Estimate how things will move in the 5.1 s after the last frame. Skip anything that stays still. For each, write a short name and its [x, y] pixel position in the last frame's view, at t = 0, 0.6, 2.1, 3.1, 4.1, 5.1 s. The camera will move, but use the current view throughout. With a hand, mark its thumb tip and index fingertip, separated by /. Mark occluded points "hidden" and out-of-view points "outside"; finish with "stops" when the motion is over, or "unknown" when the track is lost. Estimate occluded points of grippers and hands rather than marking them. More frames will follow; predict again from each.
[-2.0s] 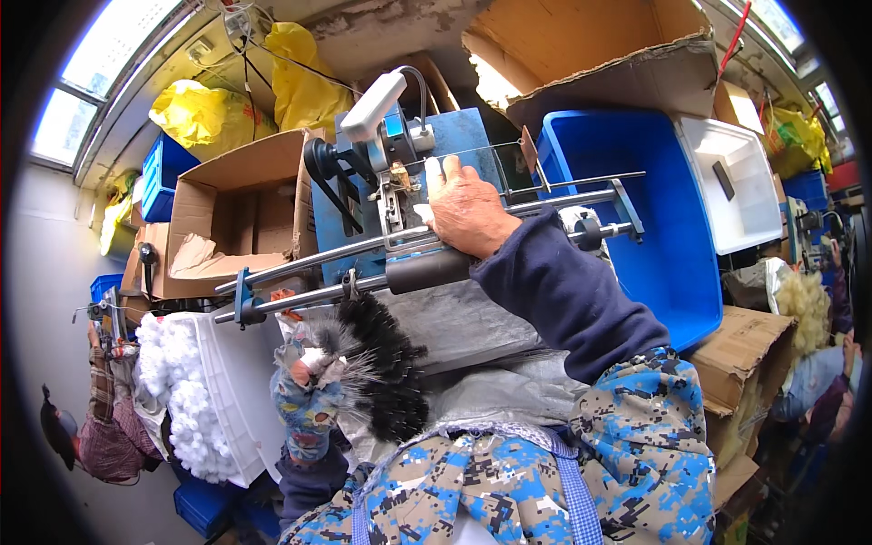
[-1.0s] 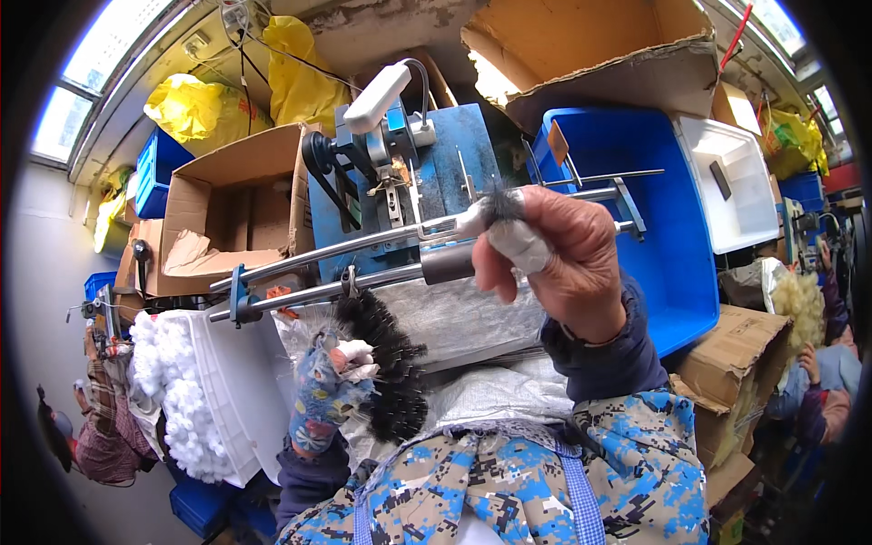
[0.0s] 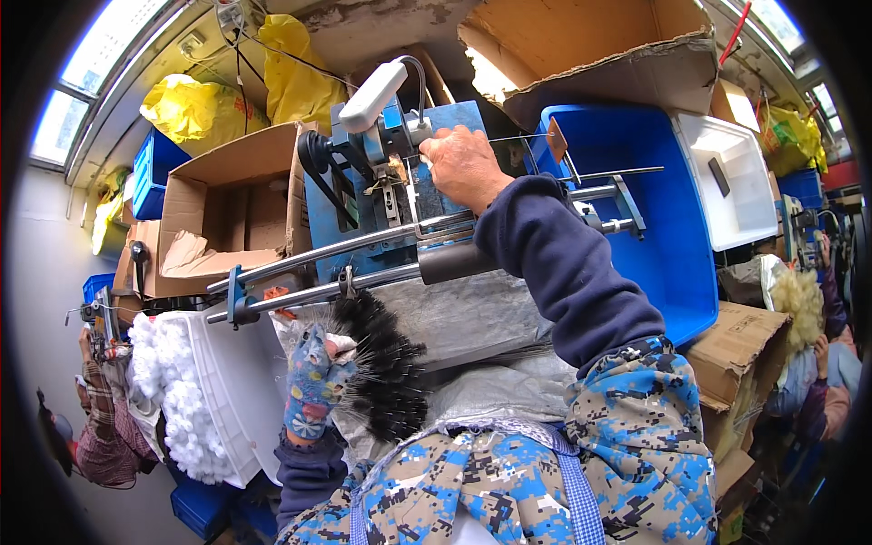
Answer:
sliding carriage with grey handle: [470, 260] [449, 264] [464, 260] [464, 260] [404, 273] [469, 258]
thin wire brush with black tip: hidden hidden [480, 199] [469, 148] [432, 152] [347, 328]
left hand: [346, 359]/[350, 344] [356, 358]/[360, 348] [358, 356]/[351, 338] [337, 359]/[342, 350] [329, 358]/[329, 346] [350, 343]/[346, 333]
right hand: [434, 161]/[432, 156] [434, 205]/[448, 160] [474, 230]/[449, 218] [437, 162]/[435, 158] [391, 209]/[409, 166] [470, 305]/[454, 298]

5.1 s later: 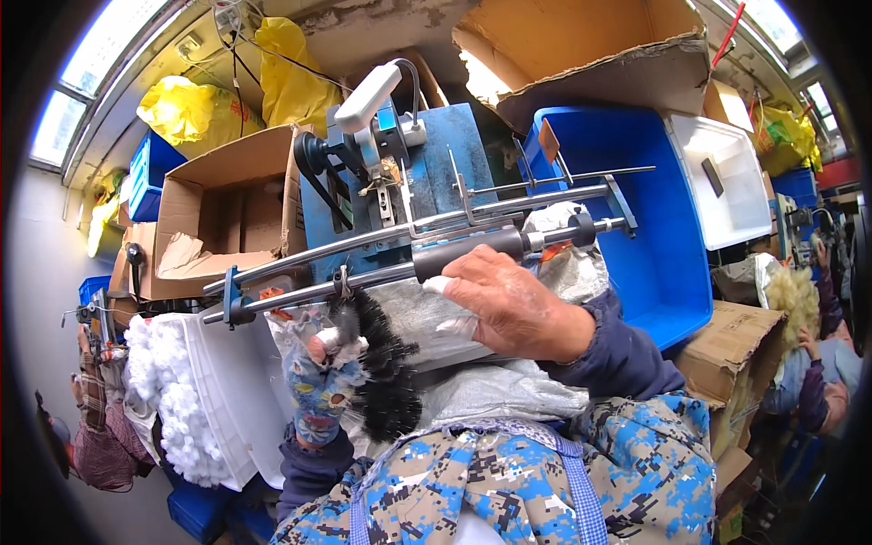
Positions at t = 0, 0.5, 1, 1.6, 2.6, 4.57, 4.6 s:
sliding carriage with grey handle: [467, 252] [467, 252] [467, 252] [467, 252] [394, 273] [466, 254] [466, 254]
thin wire brush with black tip: hidden [425, 161] [463, 149] [460, 147] [423, 154] hidden hidden
thin wire brush with black tip: hidden hidden hidden hidden hidden [529, 151] [479, 157]
left hand: [347, 340]/[343, 330] [363, 380]/[361, 361] [351, 367]/[351, 349] [355, 364]/[354, 350] [354, 377]/[351, 365] [366, 376]/[366, 368] [366, 373]/[366, 364]
right hand: [466, 302]/[451, 295] [445, 164]/[437, 157] [431, 167]/[430, 163] [429, 164]/[428, 159] [386, 213]/[402, 174] [532, 169]/[502, 166] [493, 167]/[473, 165]

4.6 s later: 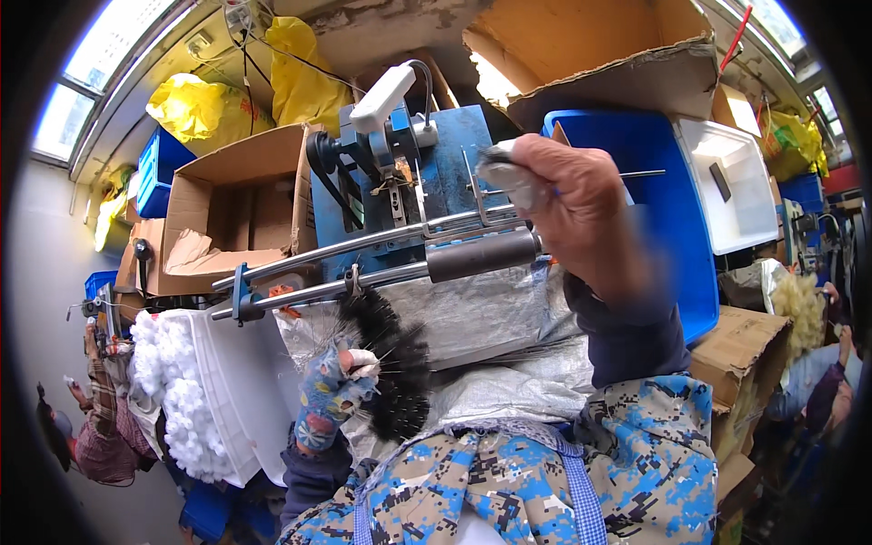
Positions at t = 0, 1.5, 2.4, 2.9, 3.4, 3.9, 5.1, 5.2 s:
sliding carriage with grey handle: [481, 255] [480, 257] [434, 266] [483, 254] stops
thin wire brush with black tip: [493, 158] [477, 148] [453, 151] [473, 148] hidden hidden hidden hidden
thin wire brush with black tip: hidden hidden hidden hidden [447, 281] [480, 149] stops
left hand: [375, 373]/[374, 364] [391, 364]/[393, 355] [373, 368]/[371, 359] [349, 351]/[346, 344] [404, 374]/[394, 353] [350, 365]/[350, 352] [343, 364]/[344, 348] [336, 364]/[335, 351]
right hand: [508, 168]/[487, 165] [460, 197]/[474, 154] [422, 208]/[436, 165] [511, 163]/[502, 163] [451, 309]/[419, 298] [453, 161]/[453, 157] [460, 169]/[463, 144] [463, 187]/[474, 149]

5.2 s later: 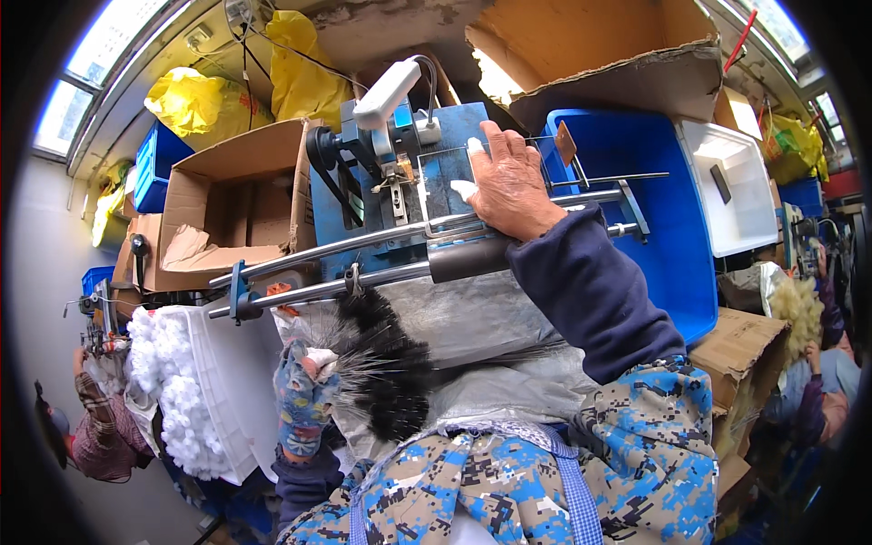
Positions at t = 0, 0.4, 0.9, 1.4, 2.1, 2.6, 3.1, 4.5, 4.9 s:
sliding carriage with grey handle: [481, 256] [458, 261] [455, 261] [476, 257] stops
thin wire brush with black tip: [473, 147] [458, 149] [455, 149] [461, 175] hidden hidden hidden hidden hidden
thin wire brush with black tip: hidden hidden hidden hidden [446, 147] [475, 151] [473, 144] [472, 146] [481, 147]
left hand: [334, 365]/[332, 352] [344, 360]/[342, 353] [342, 358]/[338, 353] [313, 355]/[309, 348] [355, 367]/[353, 354] [348, 361]/[346, 347] [358, 353]/[354, 347] [349, 355]/[346, 351] [350, 353]/[347, 348]
right hand: [461, 184]/[472, 147] [439, 199]/[456, 157] [449, 200]/[454, 172] [519, 191]/[511, 190] [471, 161]/[456, 150] [454, 163]/[451, 158] [448, 156]/[442, 155] [471, 198]/[478, 163] [507, 164]/[502, 163]

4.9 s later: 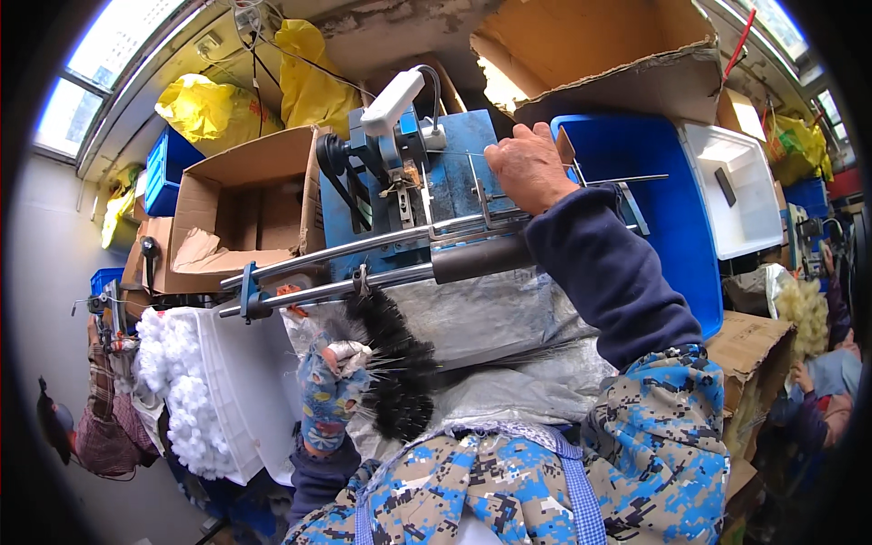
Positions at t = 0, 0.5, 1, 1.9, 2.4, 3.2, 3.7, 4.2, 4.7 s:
bunch of black wire-stem brushes: [390, 362] [383, 379] [392, 366] [389, 363] [390, 365] [389, 366] [390, 365] [388, 386] [392, 365]
thin wire brush with black tip: hidden [384, 313] [480, 155] [477, 153] [477, 153] [472, 154] [476, 158] hidden hidden
thin wire brush with black tip: hidden hidden hidden hidden hidden hidden hidden [392, 348] [484, 157]
left hand: [356, 355]/[353, 350] [402, 361]/[395, 344] [365, 373]/[364, 357] [362, 367]/[361, 350] [365, 358]/[367, 349] [360, 357]/[360, 352] [368, 351]/[361, 350] [402, 364]/[392, 351] [371, 364]/[369, 351]
right hand: [508, 171]/[503, 170] [401, 341]/[376, 329] [451, 163]/[450, 162] [455, 167]/[449, 156] [467, 203]/[478, 163] [467, 206]/[475, 177] [514, 176]/[511, 175] [405, 359]/[389, 347] [455, 168]/[450, 165]

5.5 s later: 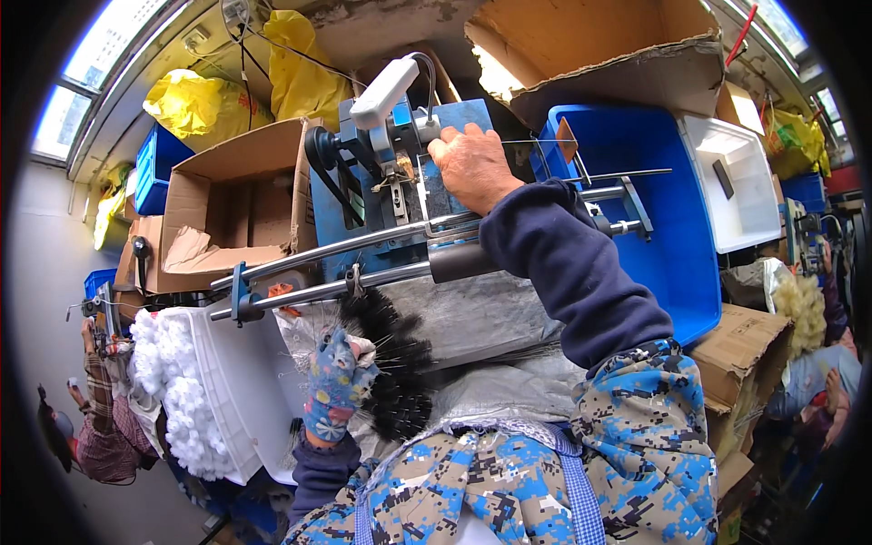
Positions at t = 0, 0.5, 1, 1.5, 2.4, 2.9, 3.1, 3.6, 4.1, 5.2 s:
sliding carriage with grey handle: [478, 259] [478, 259] [478, 259] [478, 259] [435, 268] [481, 256] stops
thin wire brush with black tip: [477, 147] [478, 147] [478, 145] [473, 143] [449, 149] [470, 145] [485, 140] hidden hidden hidden
thin wire brush with black tip: hidden hidden hidden hidden hidden hidden hidden [440, 317] [484, 145] [480, 148]
left hand: [366, 365]/[368, 350] [371, 361]/[373, 350] [370, 361]/[374, 347] [369, 360]/[372, 348] [371, 362]/[371, 345] [332, 352]/[327, 342] [346, 345]/[339, 332] [414, 364]/[410, 349] [364, 348]/[361, 338] [356, 351]/[359, 341]
right hand: [449, 160]/[443, 156] [450, 158]/[443, 154] [450, 159]/[445, 155] [442, 158]/[438, 158] [416, 201]/[435, 157] [479, 179]/[484, 151] [512, 147]/[510, 145] [439, 346]/[413, 329] [452, 159]/[450, 152] [449, 162]/[445, 155]

